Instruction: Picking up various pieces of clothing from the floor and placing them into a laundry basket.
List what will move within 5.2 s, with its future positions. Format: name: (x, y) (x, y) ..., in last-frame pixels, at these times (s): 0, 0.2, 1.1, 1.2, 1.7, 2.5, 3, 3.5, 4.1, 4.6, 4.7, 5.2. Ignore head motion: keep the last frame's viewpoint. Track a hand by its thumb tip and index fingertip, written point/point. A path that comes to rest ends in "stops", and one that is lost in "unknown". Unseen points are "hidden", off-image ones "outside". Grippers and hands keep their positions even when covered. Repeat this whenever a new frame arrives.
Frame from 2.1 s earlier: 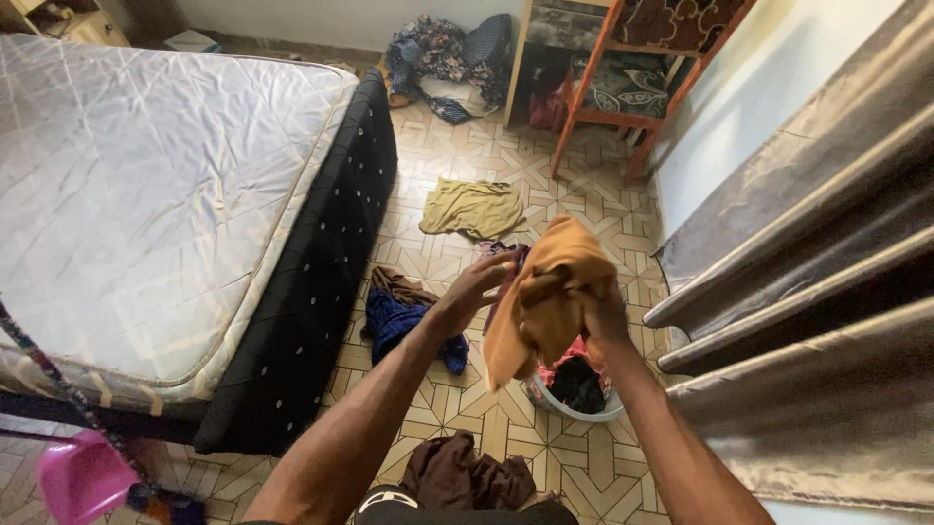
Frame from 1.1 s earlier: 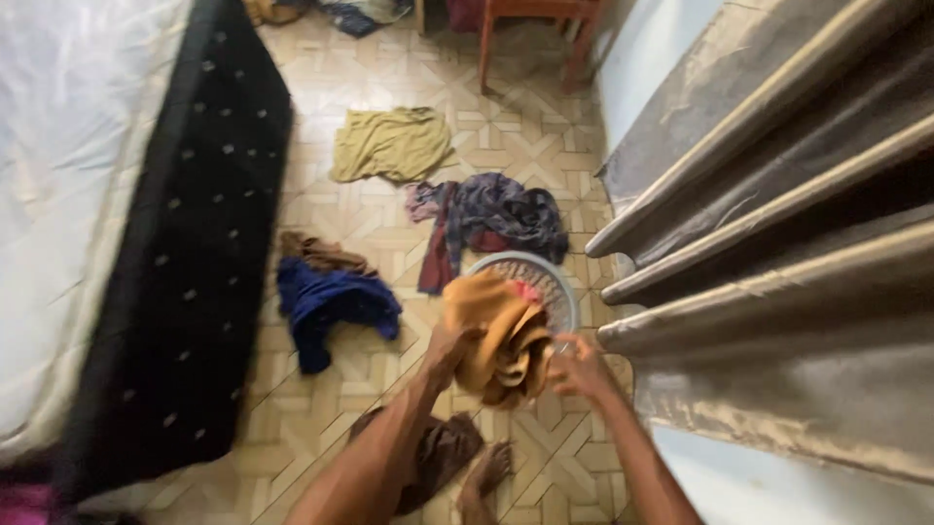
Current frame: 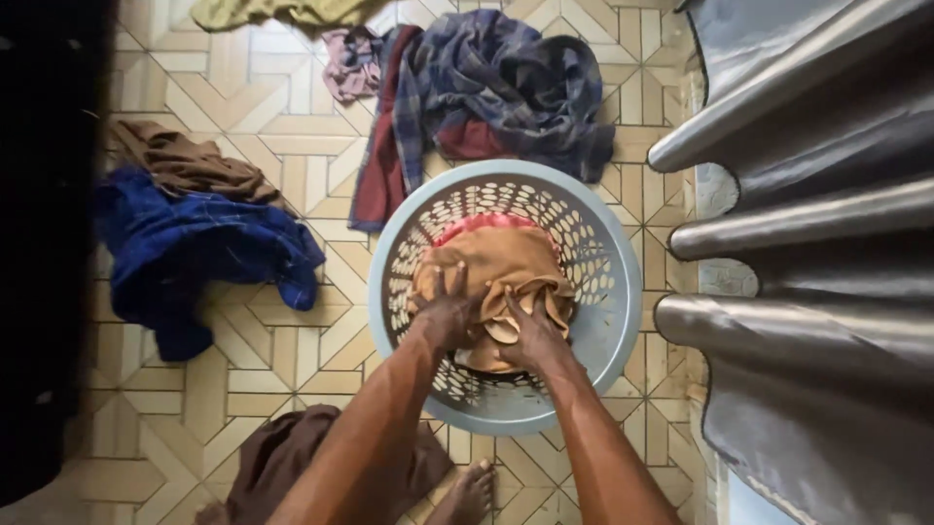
orange garment: (493, 289) (492, 284) (572, 312) stops
dark brown embroidered garment: (314, 464) (314, 464) (314, 464) (314, 464) (343, 454) outside hidden hidden hidden hidden hidden hidden
left hand: (481, 340)/(490, 286) (492, 335)/(491, 278) (374, 381)/(381, 354) (347, 399)/(349, 370) (340, 448)/(347, 402) (296, 466)/(324, 457) outside unknown
right hand: (497, 351)/(507, 285) (497, 348)/(504, 281) (393, 373)/(390, 365) (361, 394)/(363, 384) (360, 420)/(376, 411) outside/(253, 501) outside unknown

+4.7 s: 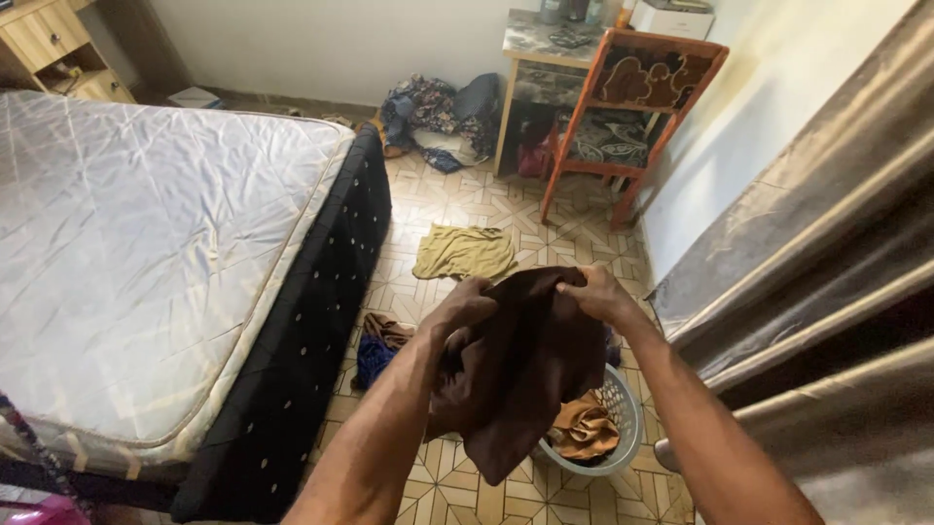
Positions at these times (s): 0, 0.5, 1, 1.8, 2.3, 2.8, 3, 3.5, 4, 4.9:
dark brown embroidered garment: (520, 365) (536, 357) (537, 344) (520, 340) (517, 371) (486, 364) (491, 343) (527, 359) (569, 345) (621, 385)
left hand: (488, 307)/(492, 302) (545, 266)/(528, 266) (553, 253)/(557, 257) (518, 320)/(518, 244) (531, 320)/(527, 309) (508, 277)/(495, 262) (452, 346)/(423, 308) (482, 296)/(527, 306) (504, 326)/(521, 336) (623, 378)/(609, 356)
right hand: (556, 288)/(559, 286) (564, 262)/(569, 256) (560, 257)/(552, 241) (555, 280)/(539, 244) (577, 266)/(589, 240) (516, 320)/(520, 311) (527, 303)/(528, 294) (544, 309)/(546, 308) (599, 319)/(588, 316) (644, 400)/(635, 393)

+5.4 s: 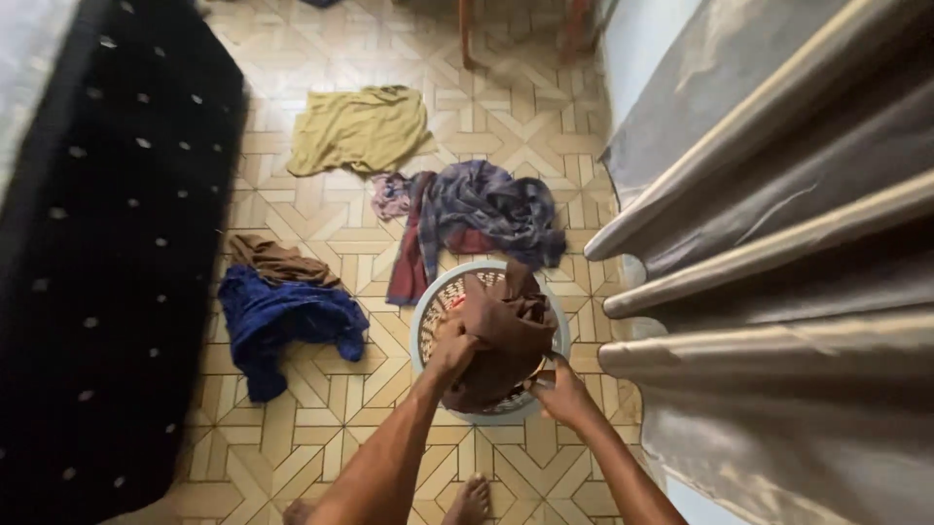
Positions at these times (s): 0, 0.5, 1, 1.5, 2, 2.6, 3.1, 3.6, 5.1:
dark brown embroidered garment: (501, 335) (485, 323) (482, 329) (490, 329) (488, 337) stops
bright blue checked garment: (287, 322) (287, 322) (287, 322) (287, 322) (287, 322) (318, 317) (301, 328) (304, 345) (387, 365)
left hand: (487, 340)/(490, 332) (484, 371)/(482, 316) (478, 345)/(479, 306) (481, 339)/(484, 310) (415, 305)/(417, 300) (294, 352)/(290, 347) (293, 342)/(290, 342) (288, 370)/(259, 338) (292, 444)/(270, 326)
right hand: (524, 384)/(543, 347) (504, 363)/(512, 326) (490, 353)/(498, 319) (499, 349)/(504, 315) (433, 311)/(449, 317) (296, 350)/(302, 337) (327, 350)/(310, 311) (307, 321)/(311, 319) (296, 335)/(318, 322)

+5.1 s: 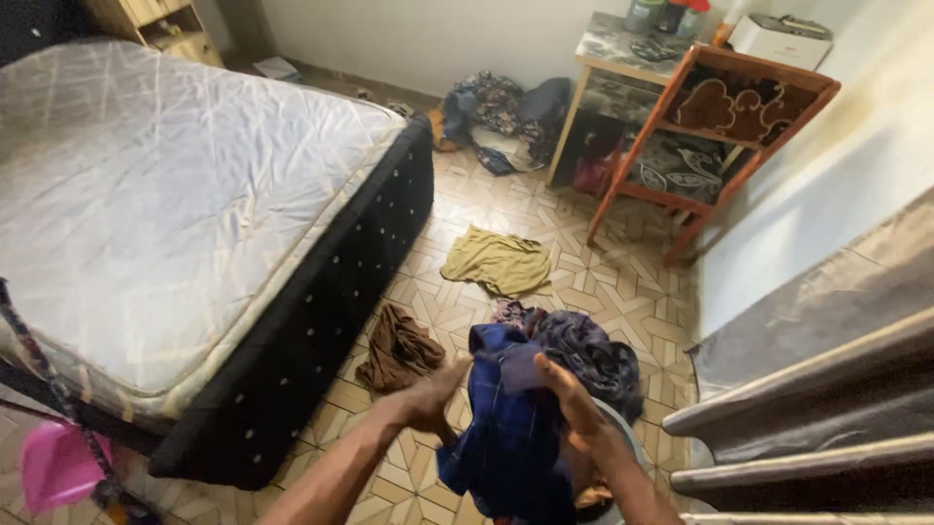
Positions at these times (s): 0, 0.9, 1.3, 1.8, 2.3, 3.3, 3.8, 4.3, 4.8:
bright blue checked garment: (511, 423) (470, 368) (453, 397) (480, 394) (545, 405) (559, 454) (567, 446) (580, 439) (562, 442)
left hand: (461, 440)/(478, 353) (429, 328)/(427, 310) (462, 359)/(481, 342) (470, 322)/(502, 339) (506, 390)/(515, 400) (526, 480)/(523, 477) (545, 482)/(556, 448) (552, 477)/(563, 432) (554, 467)/(563, 435)
right hand: (538, 356)/(519, 361) (530, 336)/(535, 334) (497, 318)/(492, 343) (534, 422)/(540, 395) (595, 415)/(594, 403) outside/(610, 512) (558, 515)/(613, 517) (563, 461)/(578, 449) (562, 460)/(574, 449)

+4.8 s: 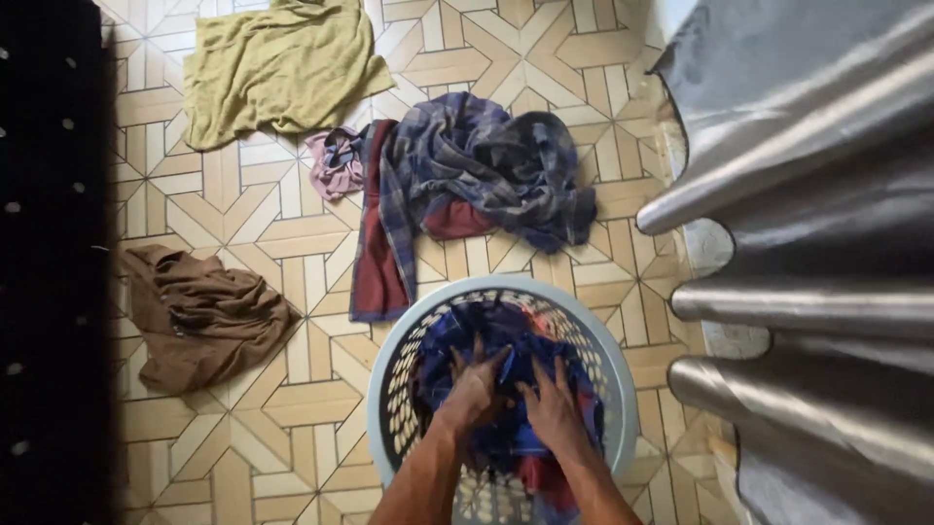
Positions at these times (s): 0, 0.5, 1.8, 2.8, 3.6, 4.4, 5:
bright blue checked garment: (504, 391) (508, 394) hidden (437, 395) stops
light brown garment: (201, 318) (201, 318) (226, 337) (273, 408) outside (481, 449) (469, 492)
left hand: (512, 405)/(508, 344) (514, 406)/(507, 350) (229, 395)/(231, 394) (252, 415)/(225, 345) (433, 465)/(451, 441) (471, 437)/(494, 403) (477, 419)/(481, 398)
right hand: (519, 384)/(533, 354) (522, 383)/(536, 354) (243, 396)/(229, 373) (266, 425)/(271, 379) (594, 485)/(594, 453) (501, 464)/(503, 402) (475, 430)/(475, 387)

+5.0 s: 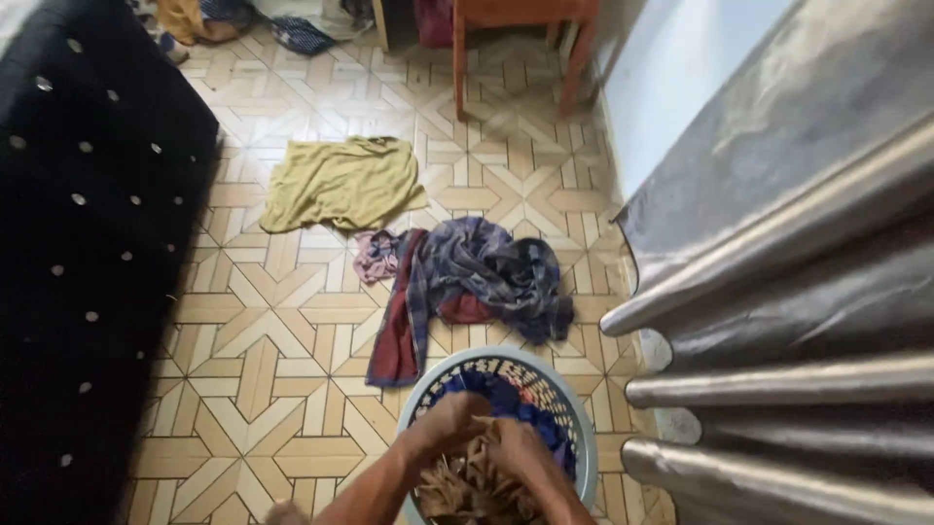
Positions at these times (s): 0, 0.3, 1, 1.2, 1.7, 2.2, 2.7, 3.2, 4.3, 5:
gray-blue plaid garment with maroon lining: (470, 280) (470, 280) (470, 280) (489, 290) (480, 275) (520, 284) (535, 288) (563, 340) (493, 409) (485, 401)
left hand: (485, 432)/(489, 418) (457, 360)/(459, 355) (413, 298)/(414, 286) (410, 296)/(403, 273) (433, 298)/(442, 268) (493, 230)/(516, 242) (486, 287)/(505, 266) (526, 298)/(529, 295) (479, 347)/(460, 317) (485, 390)/(485, 389)
right hand: (482, 444)/(484, 413) (472, 386)/(483, 375) (416, 305)/(426, 296) (408, 317)/(414, 303) (437, 305)/(435, 309) (504, 320)/(524, 299) (606, 298)/(596, 289) (617, 393)/(634, 364) (493, 448)/(524, 432) (506, 425)/(546, 382)

